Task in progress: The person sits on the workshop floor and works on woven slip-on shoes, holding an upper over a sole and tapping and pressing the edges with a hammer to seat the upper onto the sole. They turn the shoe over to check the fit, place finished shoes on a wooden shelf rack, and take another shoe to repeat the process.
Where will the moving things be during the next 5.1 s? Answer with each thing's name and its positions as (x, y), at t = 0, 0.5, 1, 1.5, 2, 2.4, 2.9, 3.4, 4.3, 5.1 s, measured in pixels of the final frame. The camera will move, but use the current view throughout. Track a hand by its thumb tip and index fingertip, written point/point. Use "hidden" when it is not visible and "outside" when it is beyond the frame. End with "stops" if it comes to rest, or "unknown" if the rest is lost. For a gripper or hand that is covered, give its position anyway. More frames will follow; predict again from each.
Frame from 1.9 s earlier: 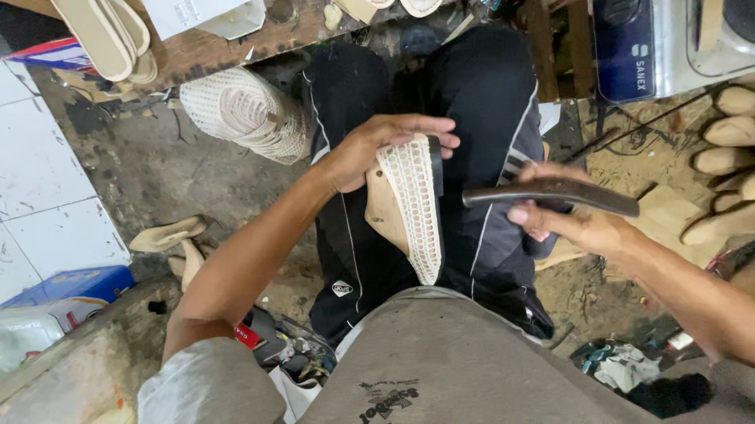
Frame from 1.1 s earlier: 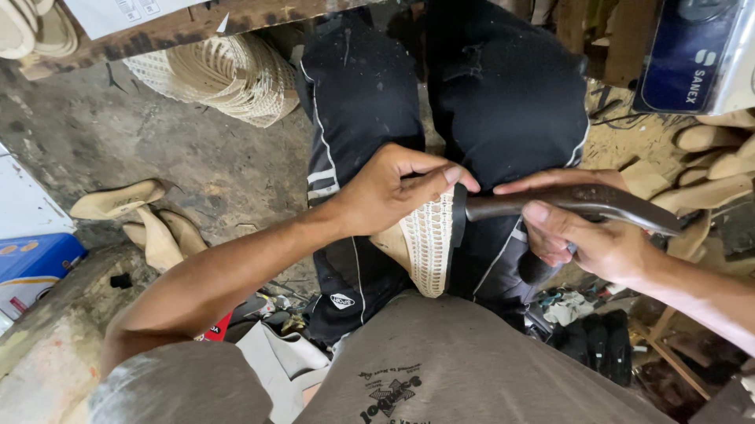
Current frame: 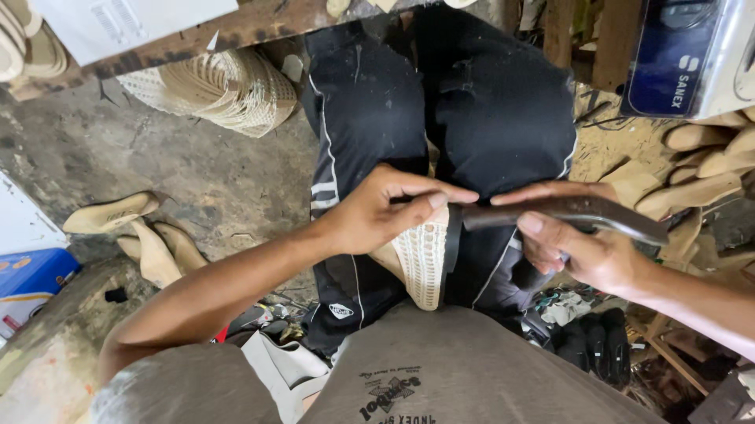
metal hammer with black handle: (564, 217) (566, 218) (582, 310) (552, 325) (548, 298) (543, 285) (554, 263) (549, 239) (548, 210) (476, 344)
cream woven shoe on wooden last: (422, 253) (426, 255) (449, 330) (435, 264) (438, 202) (434, 185) (438, 187) (441, 191) (426, 192) (495, 188)
left hand: (443, 206)/(472, 197) (447, 212)/(470, 205) (449, 299)/(494, 275) (408, 268)/(414, 228) (437, 236)/(442, 210) (436, 228)/(432, 208) (442, 240)/(438, 223) (441, 241)/(438, 222) (430, 234)/(432, 207) (405, 235)/(413, 155)
right hand: (530, 226)/(504, 206) (520, 223)/(499, 205) (570, 301)/(530, 263) (560, 327)/(524, 300) (528, 296)/(508, 275) (513, 282)/(503, 264) (503, 262)/(500, 241) (512, 226)/(507, 206) (483, 201)/(482, 178) (460, 264)/(545, 213)

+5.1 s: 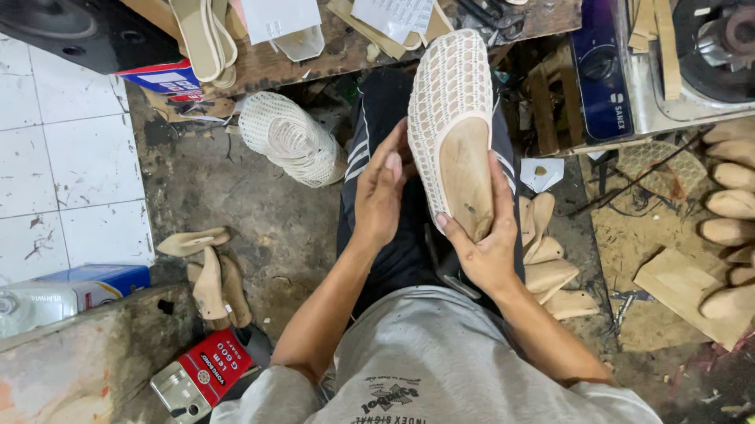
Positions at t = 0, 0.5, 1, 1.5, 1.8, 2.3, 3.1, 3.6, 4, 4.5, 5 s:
metal hammer with black handle: (451, 273) (451, 273) (451, 273) (451, 273) (451, 273) (451, 273) (668, 115) (539, 129) (714, 238) (603, 249) (691, 226)
cream woven shoe on wooden last: (454, 135) (448, 132) (467, 150) (464, 148) (436, 157) (454, 89) (437, 95) (449, 96) (439, 102) (443, 102) (446, 99)
left hand: (393, 161)/(405, 125) (391, 141)/(405, 109) (431, 158)/(431, 121) (419, 147)/(419, 103) (413, 111)/(413, 80) (461, 149)/(434, 58) (414, 101)/(437, 57) (426, 119)/(417, 60) (384, 100)/(364, 74) (387, 97)/(369, 72) (343, 89)/(368, 72)
right hand: (442, 214)/(492, 152) (436, 211)/(476, 156) (483, 214)/(459, 179) (459, 218)/(496, 167) (451, 212)/(474, 168) (471, 201)/(493, 153) (595, 174)/(633, 138) (504, 157)/(520, 133) (637, 210)/(638, 186) (525, 219)/(534, 195) (568, 208)/(572, 172)

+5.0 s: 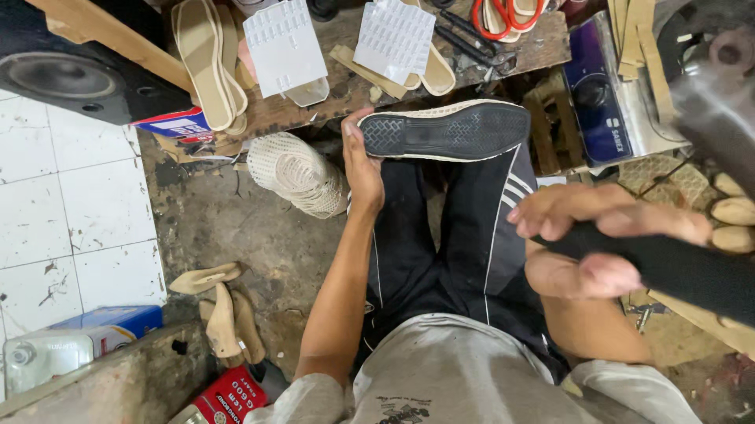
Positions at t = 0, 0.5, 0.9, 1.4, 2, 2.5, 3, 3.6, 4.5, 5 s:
metal hammer with black handle: (702, 265) (614, 225) (471, 194) (588, 261) stops
cream woven shoe on wooden last: (444, 132) (446, 129) (448, 123) (487, 109) outside hidden outside outside hidden hidden
left hand: (346, 130)/(368, 113) (349, 122)/(372, 107) (364, 106)/(373, 96) (465, 160)/(486, 74) (424, 126)/(413, 95) (400, 161)/(396, 147) (400, 165)/(396, 149) (402, 161)/(368, 110) (405, 168)/(374, 122) (406, 171)/(376, 126)
right hand: (578, 247)/(579, 210) (507, 221)/(501, 191) (451, 204)/(455, 189) (520, 222)/(536, 196) outside unknown

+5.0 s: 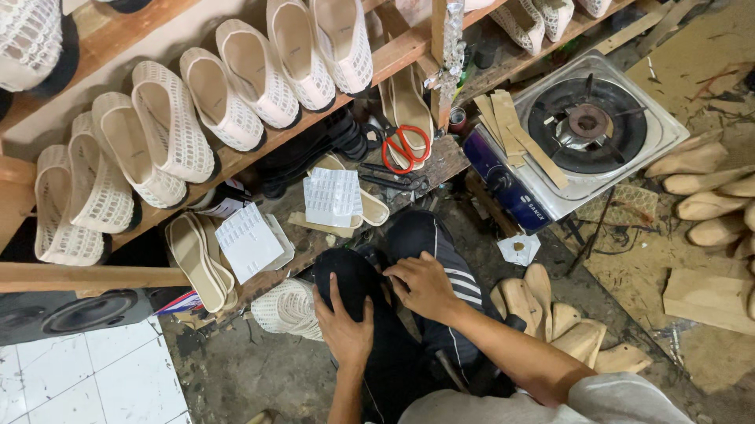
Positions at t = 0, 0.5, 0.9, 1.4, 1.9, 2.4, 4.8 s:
cream woven shoe on wooden last: outside outside outside outside outside (554, 103) (311, 299)
left hand: (368, 298)/(330, 273) (367, 298)/(330, 273) (366, 296)/(329, 273) (367, 294)/(332, 270) (368, 294)/(330, 271) (369, 291)/(334, 271) (318, 298)/(292, 288)
right hand: (395, 281)/(389, 274) (394, 276)/(390, 272) (472, 151)/(472, 140) (491, 3)/outside outside (595, 154)/(616, 101) outside

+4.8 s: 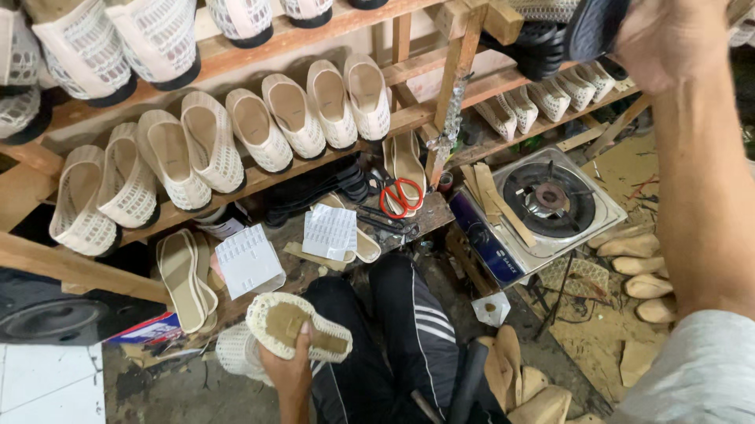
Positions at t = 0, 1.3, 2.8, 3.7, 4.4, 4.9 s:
cream woven shoe on wooden last: (297, 327) (301, 347) (300, 351) (296, 358) (286, 361) (282, 355)
black rubber sole: (593, 26) (417, 280) (335, 356) (329, 365) (297, 374) (287, 366)
left hand: (305, 326)/(280, 315) (312, 334)/(274, 302) (322, 333)/(303, 313) (309, 346)/(298, 318) (256, 352)/(260, 329) (241, 351)/(246, 328)
right hand: outside (412, 301)/(408, 276) (350, 341)/(345, 344) (341, 351)/(343, 358) (317, 382)/(347, 388) (310, 368)/(333, 374)

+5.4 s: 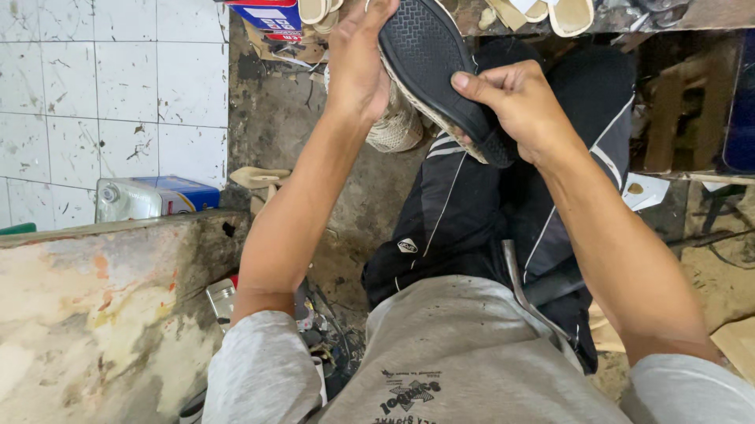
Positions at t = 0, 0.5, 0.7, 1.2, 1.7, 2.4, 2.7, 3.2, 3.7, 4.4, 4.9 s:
cream woven shoe on wooden last: (427, 77) (411, 87) (414, 86) (414, 82) (509, 85) (535, 197) (536, 199) (537, 195) (534, 196) (580, 162) (606, 120)
black rubber sole: (439, 73) (409, 101) (412, 99) (411, 96) (515, 110) (528, 226) (529, 224) (529, 218) (530, 215) (576, 205) (586, 171)
left hand: (384, 1)/outside (358, 37)/(376, 22) (359, 37)/(378, 19) (414, 89)/(384, 38) (490, 104)/(459, 71) (524, 224)/(516, 183) (522, 216)/(514, 185) (525, 211)/(515, 180) (530, 207)/(523, 149) (592, 208)/(601, 131) (607, 189)/(655, 115)
right hand: (455, 79)/(454, 108) (433, 123)/(455, 140) (436, 121)/(456, 142) (439, 117)/(449, 129) (571, 164)/(597, 122) (542, 228)/(585, 187) (541, 224)/(575, 187) (541, 220)/(575, 180) (549, 223)/(619, 109) (567, 247)/(753, 152) (605, 176)/(647, 159)

